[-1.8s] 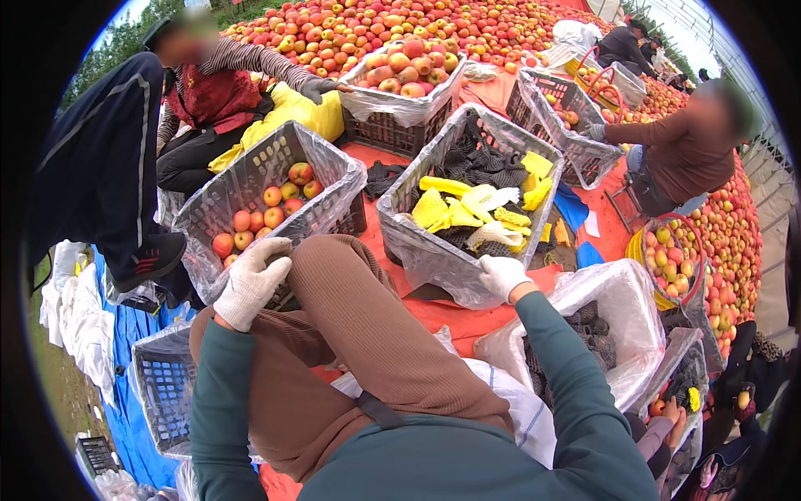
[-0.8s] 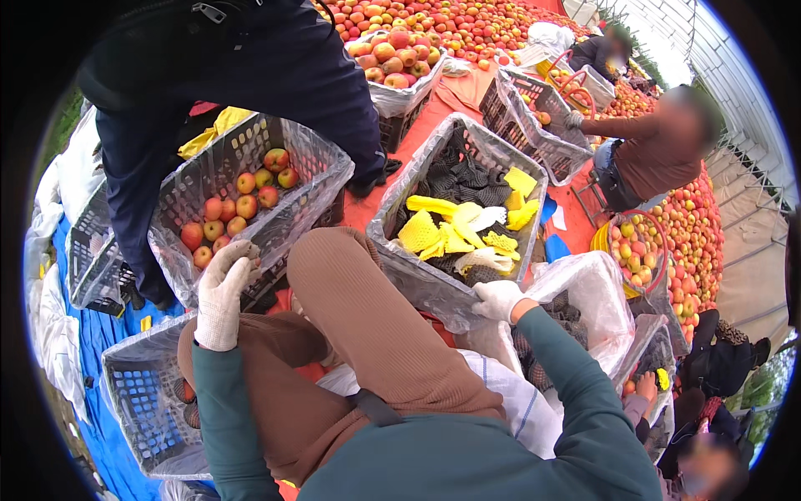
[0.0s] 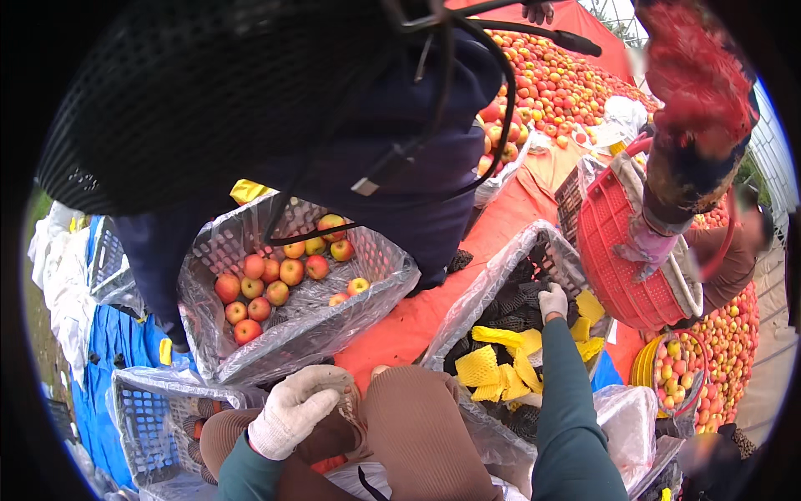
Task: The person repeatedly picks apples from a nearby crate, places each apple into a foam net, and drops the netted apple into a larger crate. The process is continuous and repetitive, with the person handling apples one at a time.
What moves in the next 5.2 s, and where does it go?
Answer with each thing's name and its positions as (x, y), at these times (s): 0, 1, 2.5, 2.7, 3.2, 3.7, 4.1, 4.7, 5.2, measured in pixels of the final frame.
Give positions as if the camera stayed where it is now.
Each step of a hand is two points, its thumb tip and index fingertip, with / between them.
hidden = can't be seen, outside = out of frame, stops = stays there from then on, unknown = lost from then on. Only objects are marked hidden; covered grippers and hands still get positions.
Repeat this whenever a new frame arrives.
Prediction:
black foam net: hidden (347, 497) (394, 497) (425, 492) (408, 436) (395, 415) (381, 396) (248, 346) outside
red-yellow apple: (332, 227) (332, 227) (332, 227) (332, 227) (332, 227) (338, 267) (351, 300) (288, 346) outside
left hand: (332, 399)/(340, 378) (318, 468)/(315, 447) outside outside/(426, 488) (348, 500)/(392, 445) (312, 431)/(326, 400) (309, 420)/(323, 391) (315, 371)/(306, 345) outside
right hand: (543, 292)/(549, 283) (341, 469)/(316, 463) (391, 457)/(380, 453) (397, 439)/(373, 442) (314, 381)/(313, 378) (328, 257)/(331, 248) (336, 307)/(341, 293) (262, 311)/(261, 304) (380, 455)/(361, 456)

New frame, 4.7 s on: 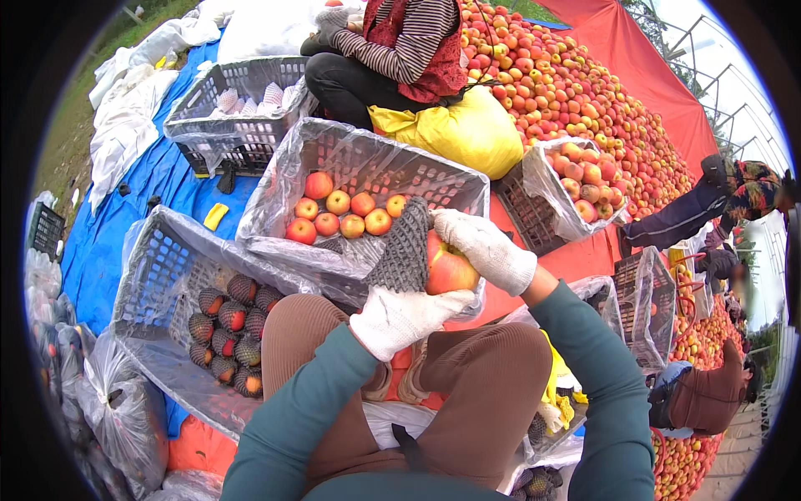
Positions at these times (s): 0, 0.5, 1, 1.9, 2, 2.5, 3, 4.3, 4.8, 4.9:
black foam net: (403, 250) (488, 354) (397, 377) (197, 271) (202, 268) hidden hidden (218, 275) stops
red-yellow apple: (448, 269) (481, 461) (397, 420) (198, 273) (203, 269) hidden hidden (218, 278) stops
black foam net: hidden hidden hidden hidden hidden hidden hidden (543, 383) (476, 252) (473, 246)
left hand: (447, 302)/(445, 277) (445, 485)/(458, 442) (380, 446)/(346, 368) (186, 260)/(189, 256) (198, 257)/(192, 256) (216, 279)/(208, 263) (232, 199)/(251, 186) (542, 354)/(548, 345) (444, 218)/(460, 214) (435, 210)/(459, 208)
right hand: (443, 229)/(427, 222) (495, 392)/(469, 390) (452, 430)/(465, 430) (401, 278)/(392, 268) (467, 274)/(469, 270) (610, 342)/(609, 338) (592, 372)/(600, 371) (601, 342)/(596, 319) (503, 224)/(482, 215) (514, 209)/(491, 201)

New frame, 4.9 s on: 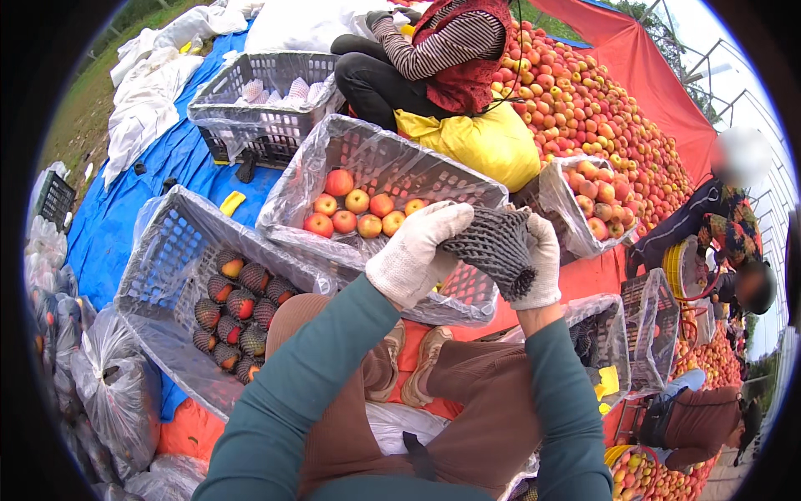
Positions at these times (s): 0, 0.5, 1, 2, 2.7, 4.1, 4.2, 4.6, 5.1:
black foam net: (493, 247) (526, 299) (512, 316) (516, 341) (405, 183) (460, 195) (453, 199) (326, 234) (182, 275)
red apple with yellow-green patch: (437, 274) (437, 274) (437, 274) (434, 277) (460, 197) (445, 205) (440, 206) (402, 216) (183, 277)
left hand: (461, 209)/(483, 209) (511, 347)/(523, 320) (515, 370)/(542, 336) (489, 364)/(516, 333) (442, 255)/(461, 226) (440, 211)/(427, 175) (442, 208)/(431, 173) (445, 196)/(440, 171) (187, 272)/(176, 265)
right hand: (533, 215)/(511, 206) (524, 254)/(502, 252) (474, 281)/(456, 293) (440, 285)/(432, 273) (496, 193)/(461, 178) (473, 250)/(474, 230) (516, 215)/(515, 200) (503, 214)/(497, 212) (546, 203)/(534, 208)

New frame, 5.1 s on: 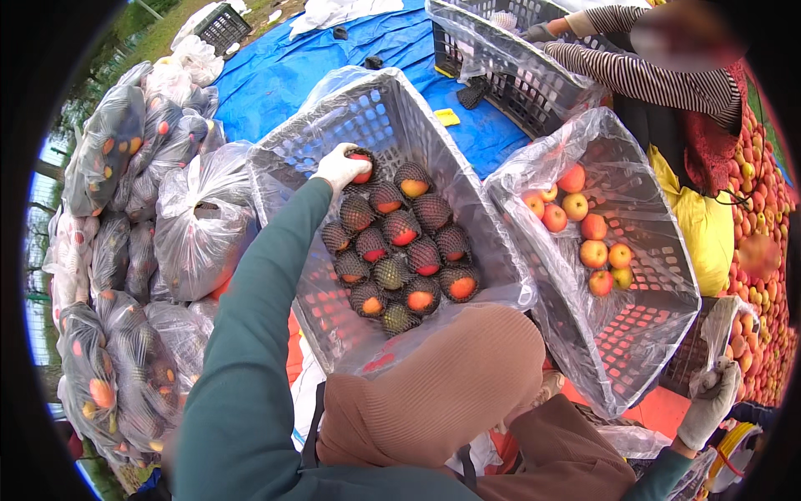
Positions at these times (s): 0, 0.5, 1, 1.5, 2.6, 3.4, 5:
black foam net: (359, 165) hidden hidden hidden hidden (334, 211) (334, 211)
red apple with yellow-green patch: (359, 168) hidden hidden hidden hidden (333, 212) (333, 212)
black foam net: hidden hidden hidden hidden (673, 351) (694, 412) (675, 450)
left hand: (367, 166)/(357, 150) (316, 207)/(328, 187) (450, 133)/(462, 126) (661, 408)/(666, 413) (704, 298)/(711, 288) (700, 385)/(702, 374) (646, 489)/(666, 464)
right hand: (732, 369)/(723, 365) (664, 495)/(660, 494) (602, 499)/(611, 498) outside (685, 367)/(691, 337) (668, 406)/(685, 390) (552, 323)/(555, 310)

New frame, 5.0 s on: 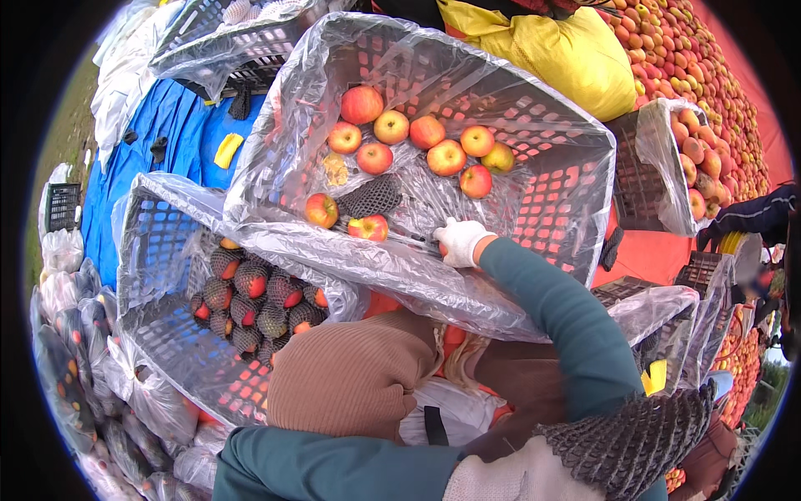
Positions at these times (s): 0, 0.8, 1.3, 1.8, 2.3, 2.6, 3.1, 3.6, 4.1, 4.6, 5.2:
black foam net: (632, 438) (560, 352) (635, 389) (594, 325) (593, 299) (211, 249) (191, 271) hidden hidden hidden (197, 277)
red-yellow apple: (446, 247) (623, 364) outside (596, 376) (582, 339) (204, 265) (192, 274) hidden hidden hidden (198, 278)
black foam net: hidden hidden hidden hidden hidden hidden hidden hidden hidden (668, 337) (664, 424)
left hand: outside/(617, 467) (607, 347)/(618, 254) outside/(601, 331) (587, 307)/(563, 163) (578, 316)/(613, 173) (243, 246)/(205, 176) (201, 273)/(188, 261) (201, 259)/(189, 245) (269, 250)/(339, 193) (589, 427)/(604, 406) (643, 441)/(680, 419)
right hand: (448, 258)/(445, 240) (663, 338)/(678, 247) (574, 384)/(561, 302) (558, 411)/(580, 414) (668, 339)/(676, 332) (703, 306)/(693, 306) (715, 253)/(700, 265) (706, 354)/(702, 355) (643, 362)/(647, 358) (678, 347)/(678, 339) (685, 417)/(695, 389)

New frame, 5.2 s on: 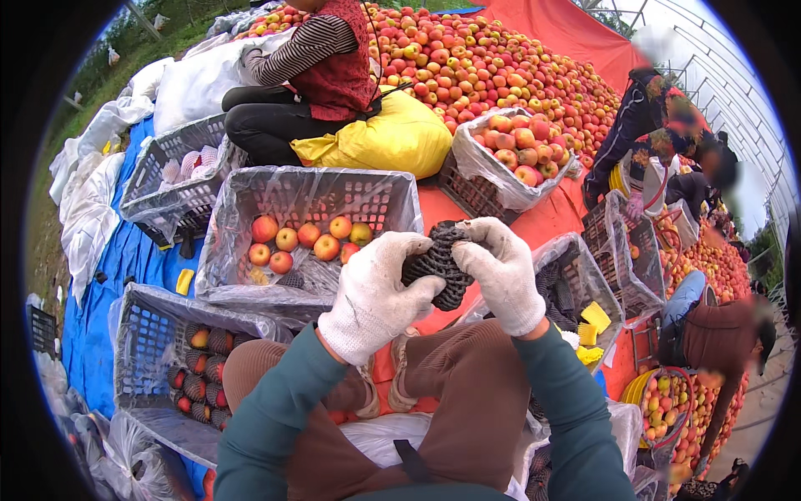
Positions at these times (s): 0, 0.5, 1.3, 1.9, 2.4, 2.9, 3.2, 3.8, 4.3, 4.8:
black foam net: (441, 263) (365, 236) (398, 268) (424, 323) (407, 328) (396, 323) (389, 295) (306, 234) (368, 273) (340, 426)
red-yellow apple: (375, 299) (375, 299) (375, 299) (375, 299) (375, 299) (375, 299) (375, 306) (352, 166) (334, 312) (328, 462)
left hand: (431, 281)/(427, 244) (339, 231)/(351, 213) (370, 283)/(399, 262) (411, 394)/(443, 353) (372, 380)/(414, 343) (360, 395)/(413, 323) (374, 323)/(402, 277) (287, 218)/(315, 208) (279, 335)/(338, 282) (324, 490)/(328, 422)
right hand: (461, 251)/(457, 235) (390, 212)/(376, 195) (425, 220)/(400, 217) (415, 272)/(394, 278) (380, 291)/(370, 303) (347, 270)/(350, 269) (378, 312)/(376, 303) (364, 166)/(359, 146) (379, 319)/(373, 281) (377, 412)/(385, 397)

